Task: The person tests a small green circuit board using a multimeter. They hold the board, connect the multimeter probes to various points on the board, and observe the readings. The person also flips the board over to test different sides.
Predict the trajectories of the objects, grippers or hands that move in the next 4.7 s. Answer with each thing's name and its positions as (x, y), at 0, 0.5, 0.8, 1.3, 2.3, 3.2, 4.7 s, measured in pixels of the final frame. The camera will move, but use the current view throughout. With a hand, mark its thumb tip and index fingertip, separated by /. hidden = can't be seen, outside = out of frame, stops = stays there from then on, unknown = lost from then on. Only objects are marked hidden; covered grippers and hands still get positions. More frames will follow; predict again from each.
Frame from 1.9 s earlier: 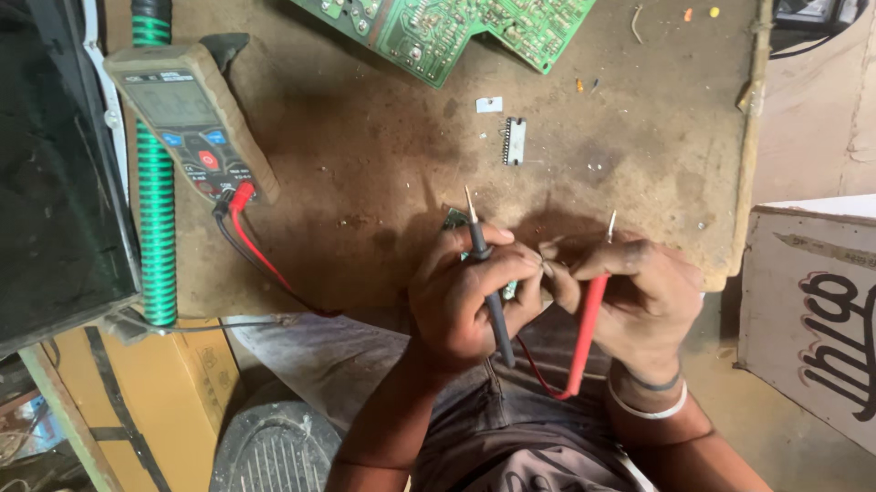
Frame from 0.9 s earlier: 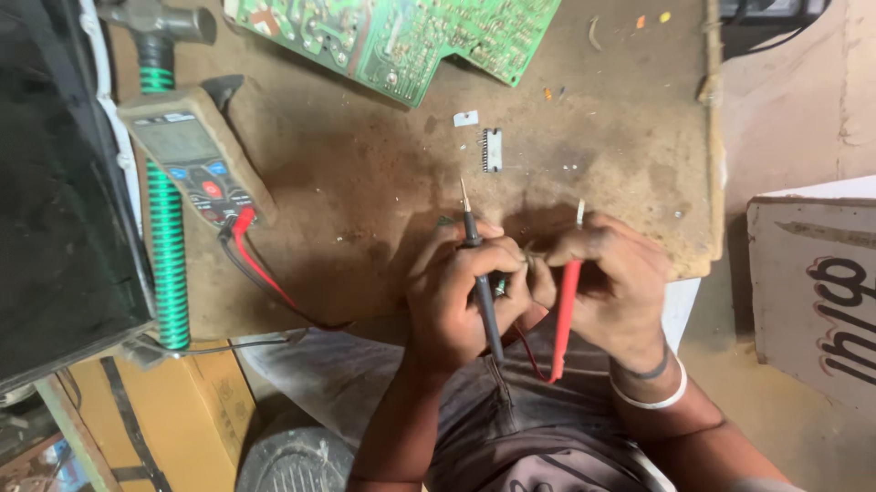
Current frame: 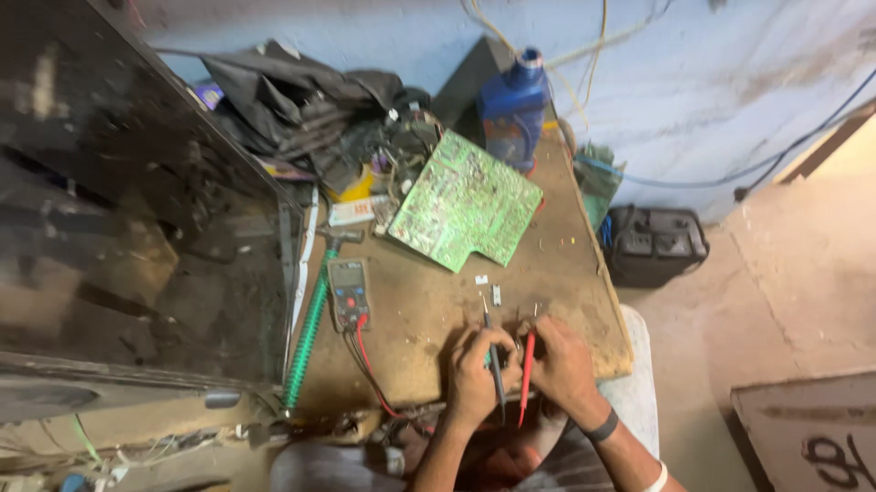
black multimeter probe: (493, 355) (491, 365) (491, 361) (498, 352) (483, 344) (455, 328) (473, 336)
red multimeter probe: (527, 362) (525, 367) (526, 365) (530, 364) (502, 357) (518, 317) (507, 332)
small green circuit board: (495, 354) (493, 361) (495, 359) (495, 354) (495, 343) (474, 334) (484, 336)
left hand: (513, 358)/(505, 344) (511, 361)/(503, 347) (509, 360)/(503, 347) (511, 348)/(505, 338) (501, 340)/(502, 330) (473, 326)/(471, 309) (494, 332)/(489, 318)
right hand: (518, 348)/(528, 330) (518, 354)/(520, 332) (520, 355)/(521, 333) (518, 344)/(528, 331) (511, 351)/(520, 334) (529, 328)/(540, 290) (515, 328)/(514, 320)

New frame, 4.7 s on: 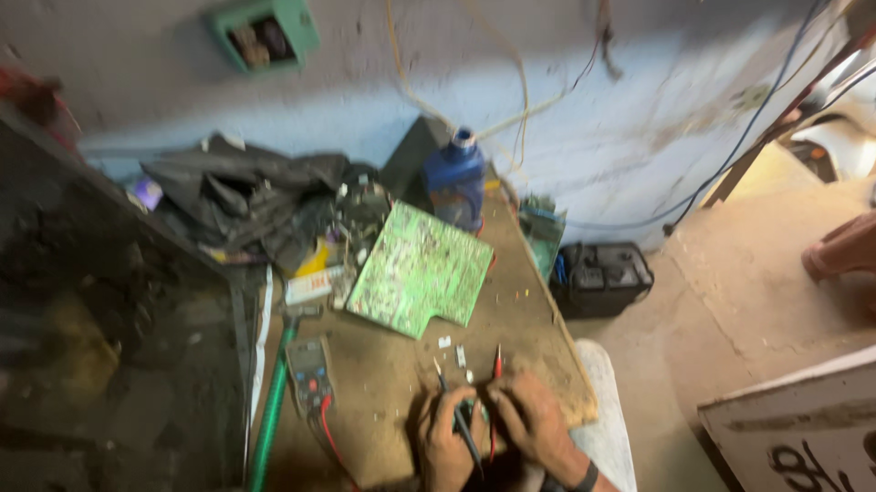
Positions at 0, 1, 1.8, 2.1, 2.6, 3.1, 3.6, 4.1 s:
black multimeter probe: (457, 414) (455, 403) (448, 407) (449, 409) (450, 414) (458, 442) (456, 436) (445, 395)
small green circuit board: (468, 411) (467, 392) (463, 401) stops
left hand: (477, 405)/(469, 391) (470, 391)/(460, 380) (463, 394)/(454, 381) (461, 397)/(452, 384) (459, 397)/(451, 386) (468, 427)/(461, 420) (466, 423)/(458, 417) (456, 385)/(448, 377)
right hand: (498, 397)/(495, 389) (477, 377)/(467, 365) (485, 377)/(486, 366) (497, 379)/(499, 370) (499, 376)/(503, 368) (497, 393)/(502, 382) (503, 358)/(492, 362) (539, 358)/(537, 360)

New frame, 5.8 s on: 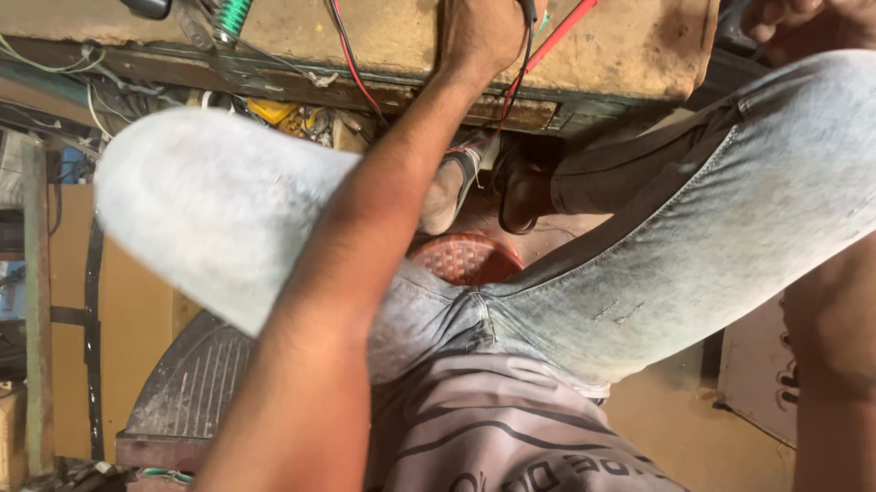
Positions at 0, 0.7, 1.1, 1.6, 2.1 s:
black multimeter probe: (528, 8) outside outside (514, 6) outside
small green circuit board: (573, 15) (573, 15) (573, 15) outside outside
left hand: outside outside outside (541, 78)/outside (535, 41)/outside
right hand: (777, 15)/(780, 28) outside outside (579, 17)/outside (606, 24)/(609, 19)

